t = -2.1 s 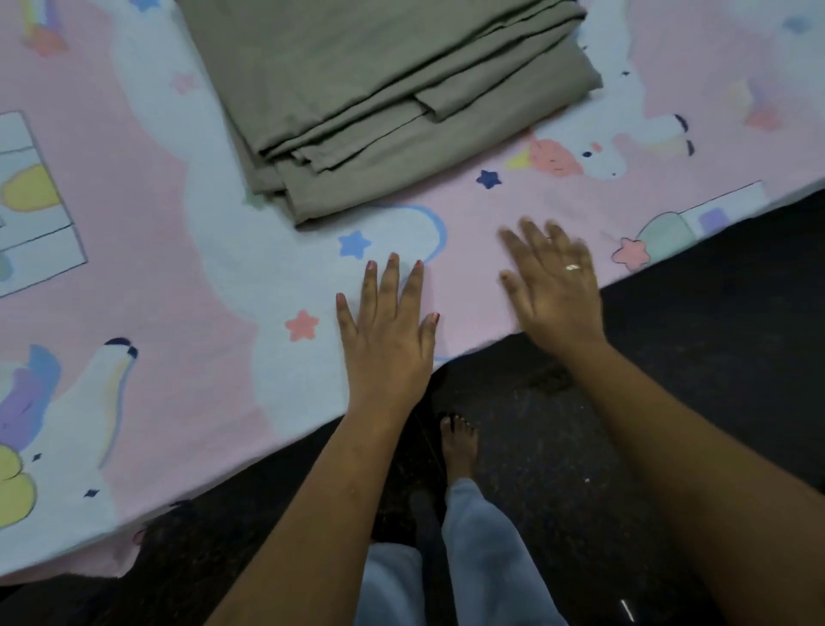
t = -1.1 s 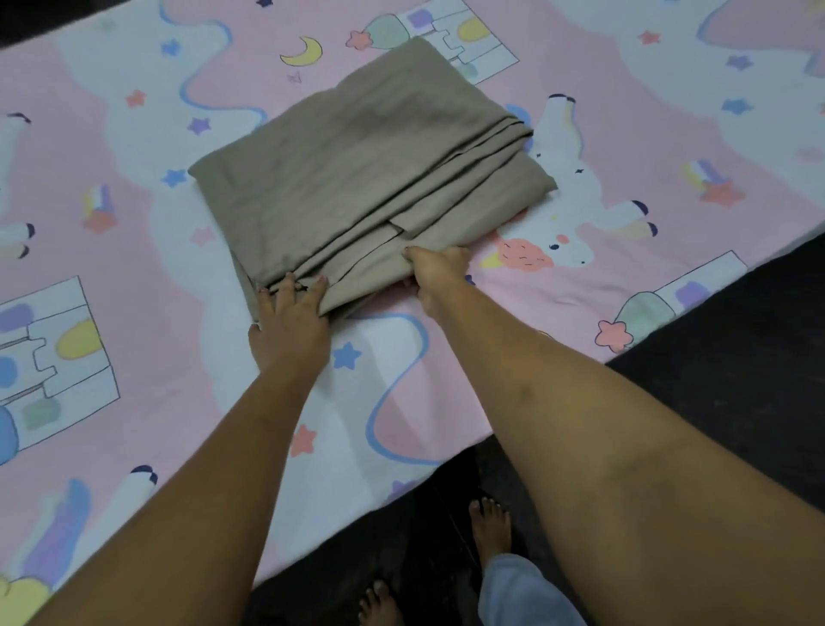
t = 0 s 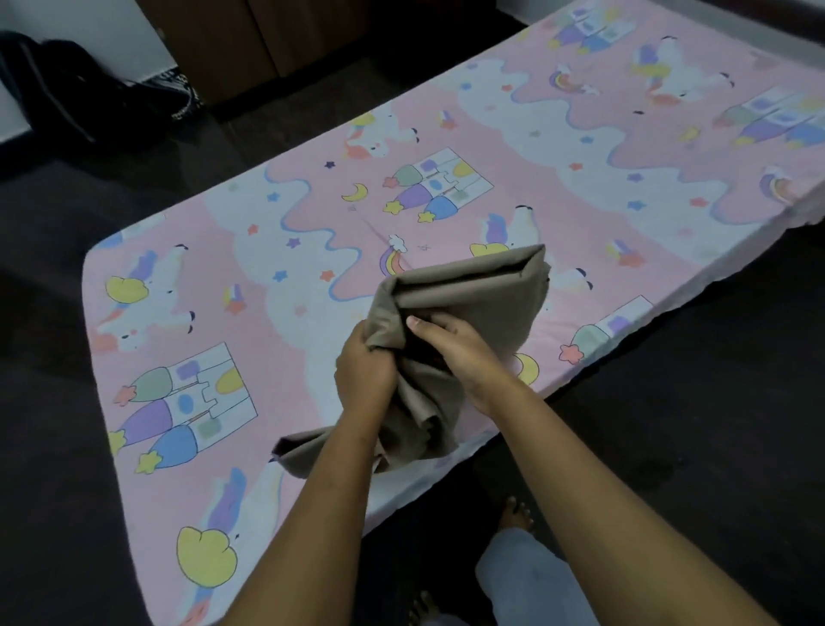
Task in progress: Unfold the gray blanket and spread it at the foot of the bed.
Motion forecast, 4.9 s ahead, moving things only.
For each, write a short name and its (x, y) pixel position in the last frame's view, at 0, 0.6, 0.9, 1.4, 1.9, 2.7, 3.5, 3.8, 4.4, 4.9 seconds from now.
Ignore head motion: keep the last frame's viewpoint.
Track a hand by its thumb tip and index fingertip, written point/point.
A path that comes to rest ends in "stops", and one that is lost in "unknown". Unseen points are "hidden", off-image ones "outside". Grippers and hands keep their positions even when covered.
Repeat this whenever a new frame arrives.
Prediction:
gray-olive blanket: (425, 342) (205, 348) (203, 368) (202, 369) (217, 361) (219, 361) (164, 394) (165, 403) (285, 344) (372, 301)
left hand: (376, 324)/(384, 329) (175, 353)/(179, 344) (128, 405)/(122, 404) (326, 322)/(325, 294) (350, 306)/(339, 286) (307, 327)/(292, 304) (129, 413)/(118, 395) (124, 434)/(115, 433) unknown
right hand: (406, 323)/(394, 319) (282, 382)/(283, 353) (293, 411)/(289, 411) (323, 379)/(324, 357) (369, 334)/(370, 339) (378, 247)/(381, 226) (267, 356)/(266, 332) (216, 434)/(216, 420) unknown

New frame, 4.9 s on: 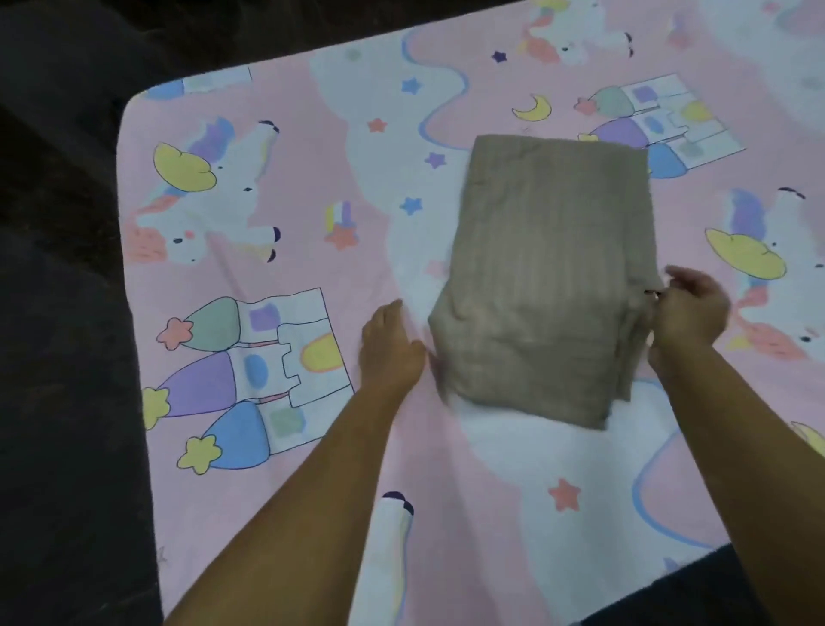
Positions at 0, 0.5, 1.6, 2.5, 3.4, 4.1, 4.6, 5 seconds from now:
pink unicorn bedsheet: (451, 258) (451, 258) (458, 375) (427, 284) (418, 278) (378, 250) (367, 240) (357, 226)
left hand: (417, 338)/(397, 302) (261, 391)/(251, 358) (176, 476)/(173, 428) (83, 261)/(114, 269) (193, 104)/(194, 82) (196, 77)/(188, 81) (197, 90)/(189, 91) (221, 121)/(208, 124)
right hand: (667, 304)/(658, 268) (330, 335)/(344, 302) (211, 622)/(243, 505) (107, 296)/(165, 261) (318, 178)/(360, 181) (289, 111)/(329, 123) (259, 53)/(298, 63) (221, 53)/(268, 68)

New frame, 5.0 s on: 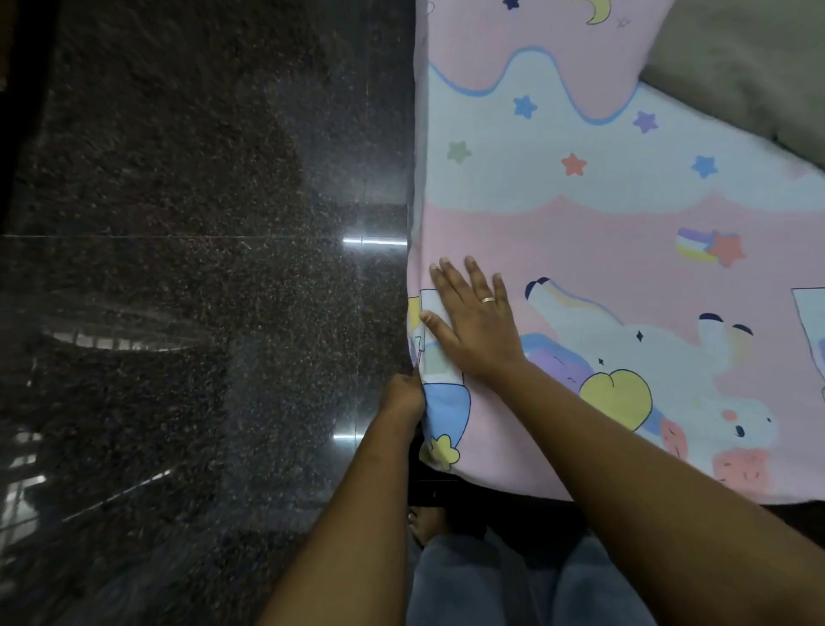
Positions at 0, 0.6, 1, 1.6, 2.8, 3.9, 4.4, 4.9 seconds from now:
gray-olive blanket: (754, 65) (754, 65) (754, 65) (754, 65) (754, 65) (760, 74) (747, 84) hidden
pink unicorn bedsheet: (619, 252) (595, 254) (592, 259) (604, 264) (685, 193) stops
left hand: (423, 369)/(426, 387) (430, 347)/(434, 356) (412, 351)/(407, 354) (441, 341)/(447, 340) (504, 240)/(502, 213) (788, 169)/(757, 158) outside unknown
right hand: (426, 311)/(436, 264) (426, 308)/(421, 268) (426, 308)/(421, 263) (423, 312)/(419, 267) (400, 340)/(405, 313) outside (785, 30)/(757, 19) unknown

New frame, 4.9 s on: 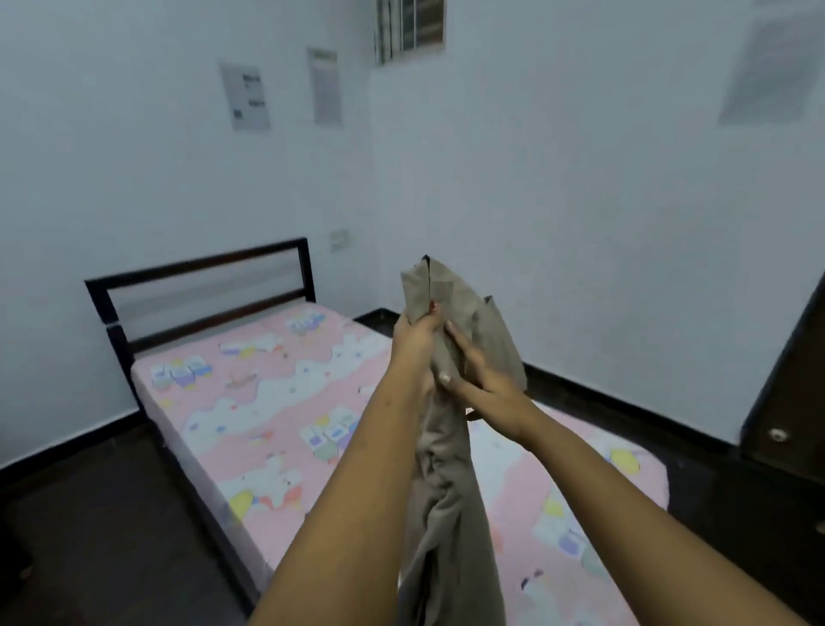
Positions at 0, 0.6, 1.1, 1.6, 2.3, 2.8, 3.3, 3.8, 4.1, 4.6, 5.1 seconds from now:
gray-olive blanket: (451, 452) (486, 291) (447, 274) (366, 279) (345, 313) (334, 308) (284, 301) (310, 283) (314, 304) (320, 327) (328, 374)
left hand: (441, 306)/(447, 303) (460, 95)/(467, 130) (388, 121)/(418, 123) (336, 155)/(356, 156) (352, 257)/(351, 253) (268, 219)/(282, 225) (307, 190)/(300, 186) (232, 215)/(238, 216) (231, 194)/(232, 193) (246, 174)/(259, 172) (335, 274)/(333, 275)
right hand: (437, 372)/(447, 316) (494, 177)/(497, 151) (430, 142)/(431, 114) (400, 173)/(397, 167) (343, 161)/(335, 158) (373, 161)/(386, 155) (327, 198)/(319, 190) (341, 135)/(330, 118) (378, 174)/(376, 177) (327, 222)/(339, 215) (340, 263)/(355, 259)

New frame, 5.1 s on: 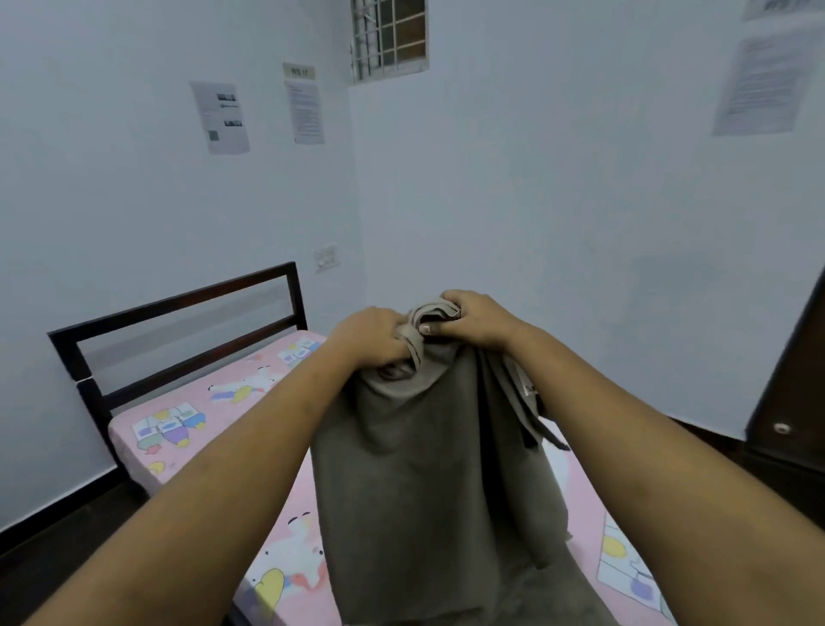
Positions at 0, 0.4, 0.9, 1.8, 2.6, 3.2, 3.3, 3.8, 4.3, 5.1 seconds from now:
gray-olive blanket: (432, 478) (446, 473) (460, 469) (472, 481) (466, 481) (471, 509) (467, 517) (479, 530) (485, 497) (521, 493)
left hand: (410, 343)/(402, 341) (396, 284)/(398, 283) (403, 303)/(406, 292) (411, 390)/(411, 375) (347, 318)/(349, 315) (331, 309)/(340, 301) (369, 297)/(371, 298) (395, 399)/(398, 388) (405, 359)/(417, 358) (496, 364)/(493, 373)
right hand: (420, 331)/(435, 324) (529, 395)/(514, 394) (542, 288)/(533, 292) (560, 293)/(548, 294) (627, 338)/(619, 320) (540, 334)/(542, 317) (508, 379)/(510, 337) (575, 419)/(573, 422) (561, 356)/(566, 368) (585, 395)/(581, 406)

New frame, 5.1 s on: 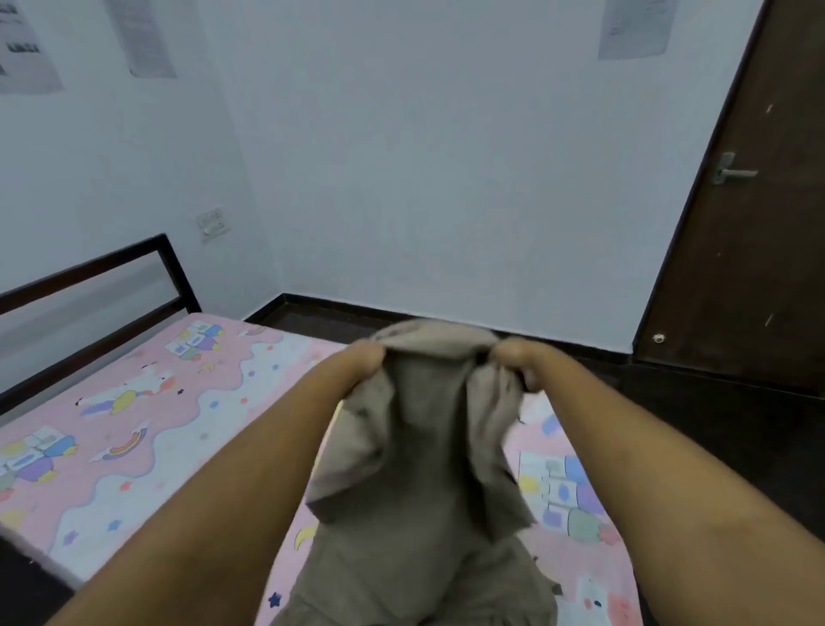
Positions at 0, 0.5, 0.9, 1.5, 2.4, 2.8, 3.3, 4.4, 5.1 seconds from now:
gray-olive blanket: (419, 484) (506, 186) (474, 464) (504, 366) (454, 459) (442, 500) (434, 364) (391, 600) outside
left hand: (383, 343)/(384, 352) outside (409, 375)/(418, 366) (456, 224)/(456, 214) (374, 502)/(390, 501) (347, 597)/(352, 580) (390, 265)/(401, 244) outside outside
right hand: (479, 364)/(475, 378) outside (535, 402)/(547, 409) (542, 196)/(536, 187) (530, 530)/(521, 514) outside/(531, 607) (640, 270)/(613, 243) outside outside

